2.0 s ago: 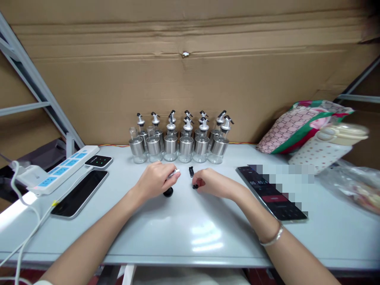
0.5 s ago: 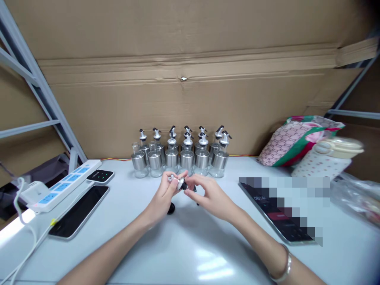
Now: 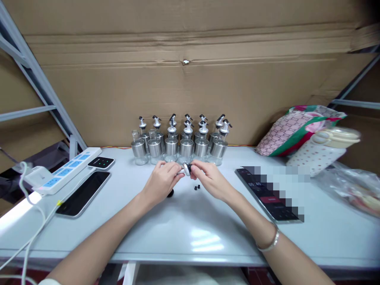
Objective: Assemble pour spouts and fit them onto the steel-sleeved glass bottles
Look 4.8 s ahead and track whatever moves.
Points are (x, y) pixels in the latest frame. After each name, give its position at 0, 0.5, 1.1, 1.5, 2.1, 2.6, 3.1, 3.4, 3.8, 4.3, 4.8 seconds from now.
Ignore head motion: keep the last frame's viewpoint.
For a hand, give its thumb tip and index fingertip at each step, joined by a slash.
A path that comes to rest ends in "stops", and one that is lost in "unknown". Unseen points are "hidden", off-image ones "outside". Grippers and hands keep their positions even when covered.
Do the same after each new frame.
silver spout body: (185, 169) (186, 172) (173, 169) (172, 172) (170, 172) (163, 163) (166, 165) stops
black round spout stopper: (189, 169) (185, 170) (179, 171) (178, 174) (177, 175) (184, 177) (184, 172) (181, 184) (178, 192) (175, 195) (175, 195)
left hand: (183, 173)/(181, 176) (184, 175)/(177, 178) (173, 165)/(162, 174) (173, 166)/(159, 176) (172, 165)/(161, 177) (161, 155)/(151, 170) (163, 165)/(165, 163) (159, 162)/(163, 160) (168, 171)/(170, 172) (175, 181)/(177, 182) (175, 179)/(179, 181)
right hand: (190, 166)/(194, 179) (188, 162)/(194, 178) (178, 170)/(183, 179) (177, 177)/(180, 180) (178, 178)/(179, 177) (185, 176)/(187, 177) (186, 172)/(185, 169) (188, 184)/(180, 181) (186, 188)/(179, 189) (186, 190)/(180, 196) (187, 184)/(176, 187)

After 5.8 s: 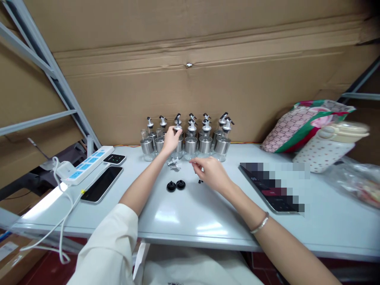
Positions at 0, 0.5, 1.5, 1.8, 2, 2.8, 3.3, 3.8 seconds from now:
steel-sleeved glass bottle: (178, 146) (190, 143) (213, 191) (206, 179) (203, 177) (195, 167) (193, 166) (190, 166)
silver pour spout with black stopper: (178, 127) (174, 118) (192, 141) (191, 134) (190, 135) (186, 132) (183, 130) (182, 132)
black spout lever: hidden (172, 109) (185, 132) (185, 125) (185, 124) (180, 123) (179, 123) hidden
left hand: (181, 131)/(178, 128) (178, 116)/(180, 117) (213, 146)/(196, 152) (212, 138)/(194, 148) (212, 140)/(194, 146) (204, 133)/(194, 135) (201, 121)/(191, 133) (190, 110)/(190, 133)
right hand: (195, 165)/(189, 165) (191, 161)/(198, 143) (235, 206)/(202, 200) (222, 195)/(193, 187) (215, 195)/(190, 184) (184, 179)/(186, 169) (182, 180)/(187, 165) (187, 179)/(187, 161)

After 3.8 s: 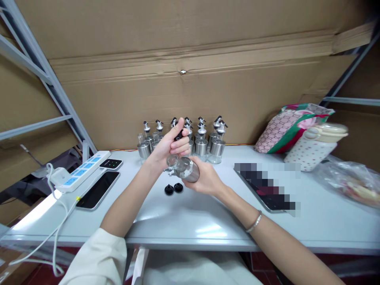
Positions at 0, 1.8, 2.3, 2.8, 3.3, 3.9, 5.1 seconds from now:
steel-sleeved glass bottle: (186, 169) (177, 148) (174, 151) (176, 152) (174, 149) stops
silver pour spout with black stopper: (178, 136) (170, 128) (174, 134) (178, 142) (169, 136) (152, 134) (178, 188)
left hand: (185, 115)/(185, 136) (180, 128)/(173, 131) (178, 136)/(174, 134) (183, 145)/(178, 145) (173, 140)/(169, 140) (159, 139)/(159, 133) (186, 202)/(174, 195)
right hand: (184, 182)/(183, 164) (198, 157)/(204, 144) (195, 159)/(198, 147) (193, 161)/(193, 152) (192, 161)/(192, 154) (192, 162)/(191, 156) (179, 191)/(177, 178)

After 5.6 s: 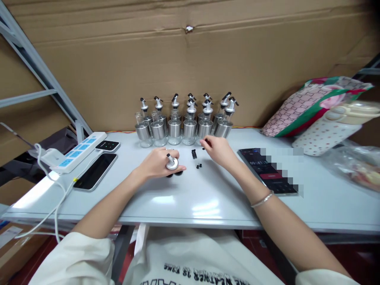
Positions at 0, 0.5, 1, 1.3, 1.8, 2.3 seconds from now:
black spout lever: (203, 148) (199, 155) (197, 154) stops
right hand: (202, 141)/(203, 147) (209, 152)/(204, 153) (204, 154)/(197, 154) (204, 155)/(197, 154) (202, 155)/(195, 155) (202, 157)/(190, 155)

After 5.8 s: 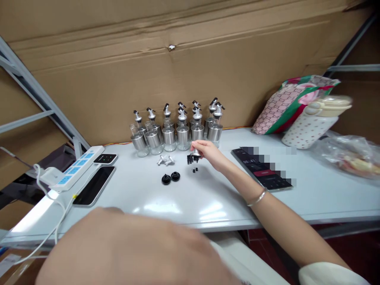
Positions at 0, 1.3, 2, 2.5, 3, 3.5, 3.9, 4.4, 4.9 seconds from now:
silver pour spout with black stopper: (195, 153) (185, 153) (171, 156) (170, 156) stops
tiny black spout cap: hidden hidden (198, 160) (195, 165) (193, 166) (194, 169) stops
left hand: outside (182, 156)/(182, 152) (172, 158)/(172, 153) (171, 159)/(173, 154) unknown
right hand: (189, 142)/(193, 151) (184, 142)/(196, 153) (198, 157)/(199, 164) (196, 164)/(198, 168) (194, 165)/(196, 169) (194, 168)/(194, 171) stops

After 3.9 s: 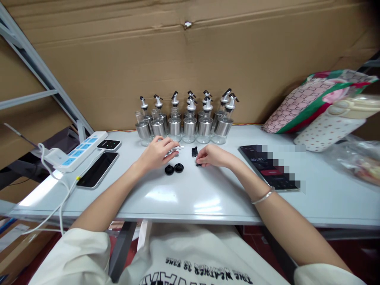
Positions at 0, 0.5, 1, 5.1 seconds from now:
silver pour spout with black stopper: (176, 149) (175, 149) (175, 150) (187, 143)
right hand: (198, 162)/(196, 164) (197, 162)/(195, 164) (198, 164)/(196, 166) (191, 141)/(193, 148)

